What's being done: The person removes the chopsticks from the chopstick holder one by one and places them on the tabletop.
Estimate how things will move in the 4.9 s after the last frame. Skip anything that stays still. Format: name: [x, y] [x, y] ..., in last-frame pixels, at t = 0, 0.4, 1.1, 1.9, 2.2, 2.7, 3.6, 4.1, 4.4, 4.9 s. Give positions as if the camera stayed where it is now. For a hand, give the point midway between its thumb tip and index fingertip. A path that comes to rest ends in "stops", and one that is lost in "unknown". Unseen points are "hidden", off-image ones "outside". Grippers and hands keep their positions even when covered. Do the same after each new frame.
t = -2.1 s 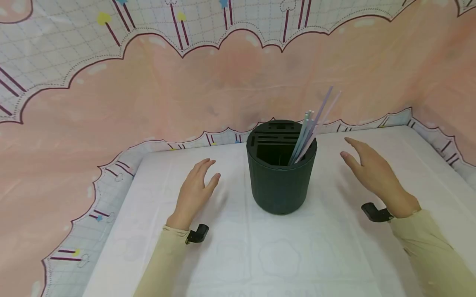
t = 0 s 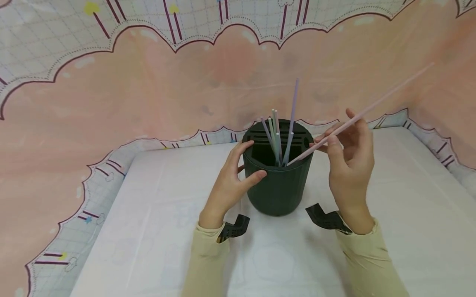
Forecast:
pink chopstick: [357, 117] [392, 122] [340, 146] [328, 162] [328, 177] [329, 186] [330, 188] stops
right hand: [332, 124] [376, 118] [335, 137] [322, 164] [321, 173] [321, 181] [319, 175] [322, 140] [321, 133] [285, 142]

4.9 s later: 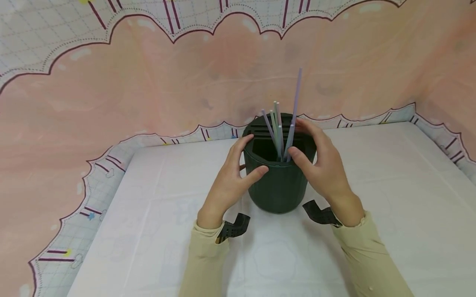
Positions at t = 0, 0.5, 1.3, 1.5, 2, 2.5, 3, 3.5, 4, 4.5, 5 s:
purple chopstick: [295, 113] [286, 113] [324, 109] [358, 109] [388, 117] [379, 103] [346, 122] [341, 149] [337, 169] [334, 180] [334, 180]
right hand: [288, 133] [282, 139] [305, 131] [323, 123] [385, 111] [358, 114] [338, 125] [336, 150] [330, 166] [326, 174] [325, 161]

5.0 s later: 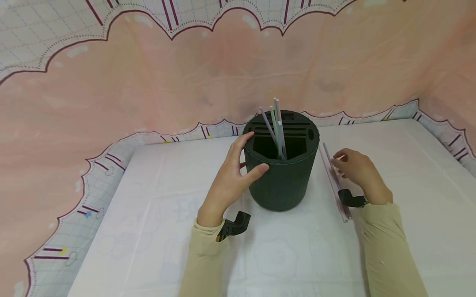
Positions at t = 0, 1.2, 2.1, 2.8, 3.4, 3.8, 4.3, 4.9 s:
purple chopstick: [270, 130] [270, 130] [270, 130] [296, 133] [313, 131] [320, 131] [366, 132] [397, 131]
green chopstick: hidden hidden hidden [292, 133] [306, 137] [300, 139] stops
right hand: [327, 160] [302, 132] [277, 139] [282, 145] [297, 136] [303, 132] [343, 124] [451, 109]

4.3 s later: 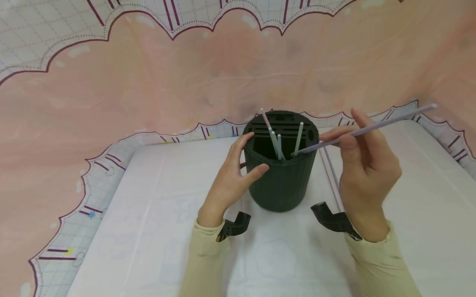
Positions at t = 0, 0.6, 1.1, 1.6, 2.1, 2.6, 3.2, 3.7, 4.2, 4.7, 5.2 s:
purple chopstick: [364, 130] [395, 130] [397, 106] [364, 133] [356, 160] [350, 170] [346, 173] [342, 177] stops
right hand: [341, 123] [449, 108] [386, 98] [360, 115] [348, 138] [340, 153] [336, 164] [334, 166] [333, 141] [323, 122] [308, 128]

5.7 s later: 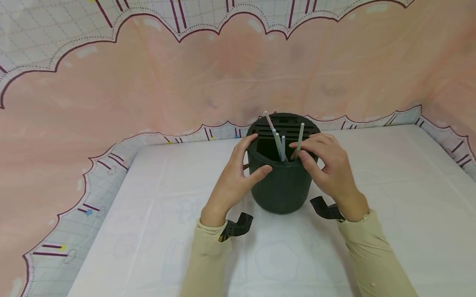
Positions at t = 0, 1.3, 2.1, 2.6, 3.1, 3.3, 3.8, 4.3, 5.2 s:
green chopstick: [300, 142] [305, 134] [384, 120] [397, 121] [403, 106] [384, 118] [360, 133] [359, 154] [352, 179]
right hand: [292, 150] [295, 150] [352, 122] [404, 106] [381, 111] [373, 115] [353, 128] [352, 147] [346, 173]

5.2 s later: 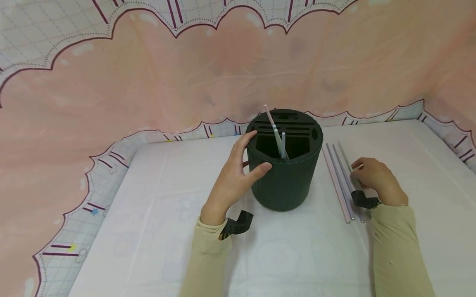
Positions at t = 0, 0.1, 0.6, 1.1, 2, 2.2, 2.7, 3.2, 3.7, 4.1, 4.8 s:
pink chopstick: [274, 128] [274, 128] [274, 128] [274, 128] [274, 128] [274, 128] [283, 144] [294, 145] [312, 137] [350, 122] [398, 111]
right hand: [348, 171] [346, 172] [342, 155] [333, 129] [290, 137] [283, 139] [280, 148] [288, 160] [300, 152] [333, 125] [403, 102]

